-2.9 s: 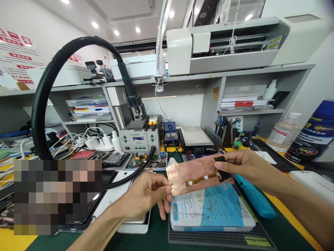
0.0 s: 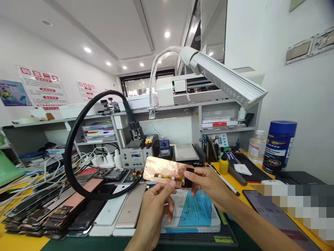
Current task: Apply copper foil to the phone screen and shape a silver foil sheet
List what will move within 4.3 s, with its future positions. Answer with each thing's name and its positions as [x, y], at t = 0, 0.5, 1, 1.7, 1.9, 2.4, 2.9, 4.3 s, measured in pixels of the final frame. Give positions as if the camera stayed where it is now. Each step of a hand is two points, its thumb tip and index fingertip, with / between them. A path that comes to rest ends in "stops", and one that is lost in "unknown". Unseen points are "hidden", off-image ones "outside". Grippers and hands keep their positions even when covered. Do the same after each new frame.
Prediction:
phone screen panel with copper foil back and silver front: [169, 172] [166, 175] [167, 174] [168, 171] [169, 168] [176, 172] [176, 181] [177, 180]
left hand: [176, 180]/[177, 190] [177, 184]/[177, 195] [173, 182]/[173, 191] [170, 180]/[171, 185] [173, 173]/[175, 182] [178, 176]/[174, 186] [176, 182]/[173, 196] [175, 183]/[172, 195]
right hand: [185, 172]/[180, 179] [183, 175]/[179, 183] [184, 174]/[179, 181] [183, 174]/[176, 179] [183, 174]/[174, 182] [184, 176]/[183, 186] [179, 181]/[183, 190] [183, 185]/[182, 191]

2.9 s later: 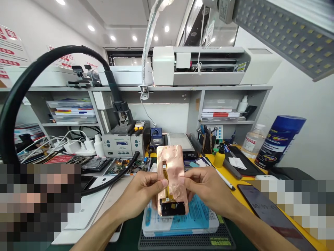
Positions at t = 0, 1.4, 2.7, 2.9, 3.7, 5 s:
phone screen panel with copper foil back and silver front: [172, 180] [173, 179] [175, 181] [174, 181] [176, 188] [174, 192]
left hand: [172, 181]/[167, 198] [171, 183]/[166, 198] [170, 183]/[167, 198] [169, 184]/[166, 198] [171, 185]/[168, 196] [167, 178]/[161, 194]
right hand: [176, 180]/[180, 190] [181, 185]/[179, 192] [183, 188]/[183, 206] [183, 189]/[182, 206] [180, 191]/[187, 208] [177, 190]/[184, 205]

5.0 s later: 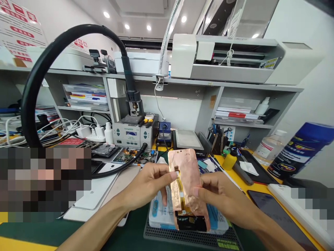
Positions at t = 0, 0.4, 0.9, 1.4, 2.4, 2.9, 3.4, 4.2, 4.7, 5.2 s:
phone screen panel with copper foil back and silver front: [187, 188] [193, 196] [194, 198] [190, 186] [186, 183] [175, 168] [170, 162] [175, 158] [183, 155] [179, 163]
left hand: [181, 173]/[173, 188] [189, 183]/[183, 197] [191, 185]/[182, 199] [185, 174]/[178, 189] [180, 171]/[171, 186] [172, 160]/[172, 170] [165, 159]/[170, 160] [165, 157]/[165, 166] unknown
right hand: [191, 187]/[196, 203] [184, 184]/[207, 196] [196, 191]/[215, 198] [207, 156]/[202, 162] [190, 177]/[196, 189] [191, 189]/[188, 202] [168, 193]/[155, 180] [182, 158]/[184, 173] [189, 158]/[186, 171] [184, 165]/[182, 181]

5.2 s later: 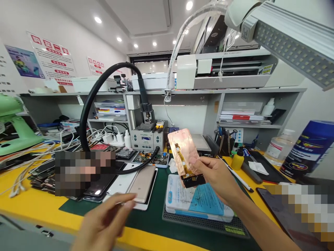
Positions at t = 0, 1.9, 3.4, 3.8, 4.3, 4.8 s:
phone screen panel with copper foil back and silver front: [186, 158] [185, 161] [184, 165] [188, 168] [186, 150] [185, 145]
left hand: [144, 201]/[141, 197] [133, 192]/[127, 195] [169, 171]/[169, 178] [172, 160]/[173, 161] [178, 142]/[178, 149] [187, 157]/[188, 163]
right hand: [190, 158]/[190, 172] [192, 161]/[190, 177] [189, 163]/[186, 179] [192, 161]/[192, 177] [202, 151]/[187, 157] [195, 158]/[188, 163]

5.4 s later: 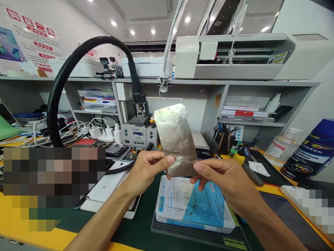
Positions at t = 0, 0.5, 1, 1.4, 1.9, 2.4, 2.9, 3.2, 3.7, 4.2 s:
phone screen panel with copper foil back and silver front: [176, 142] [171, 134] [171, 134] [174, 143] [166, 135] [165, 136] [172, 144] [174, 146] [163, 136] [163, 138]
left hand: [174, 158]/[176, 171] [174, 156]/[177, 165] [175, 158]/[177, 169] [177, 155]/[174, 168] [172, 156]/[171, 170] [173, 160]/[175, 169] [174, 155]/[174, 167] [175, 153]/[175, 166] [171, 160]/[174, 163] [171, 161]/[175, 163]
right hand: [193, 164]/[188, 173] [176, 177]/[173, 176] [176, 175]/[175, 182] [176, 175]/[174, 180] [182, 167]/[180, 171] [185, 167]/[184, 174] [185, 168]/[183, 174] [184, 169]/[182, 175] [190, 163]/[188, 168] [191, 164]/[191, 170]

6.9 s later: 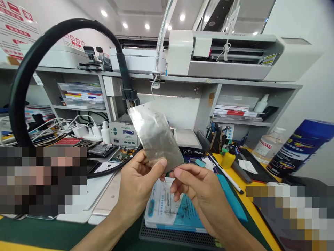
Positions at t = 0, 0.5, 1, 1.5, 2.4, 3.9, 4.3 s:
phone screen panel with copper foil back and silver front: [157, 139] [156, 136] [160, 148] [150, 141] [160, 151] [162, 155] [147, 140]
left hand: [165, 160]/[163, 154] [165, 166]/[166, 164] [167, 159]/[167, 163] [165, 160]/[162, 160] [168, 161]/[168, 167] [168, 163]/[166, 171] [168, 165]/[163, 164]
right hand: [174, 169]/[172, 176] [174, 170]/[173, 177] [172, 170]/[171, 177] [170, 171]/[166, 176] [170, 172]/[169, 179] [173, 169]/[172, 176] [168, 176]/[167, 179]

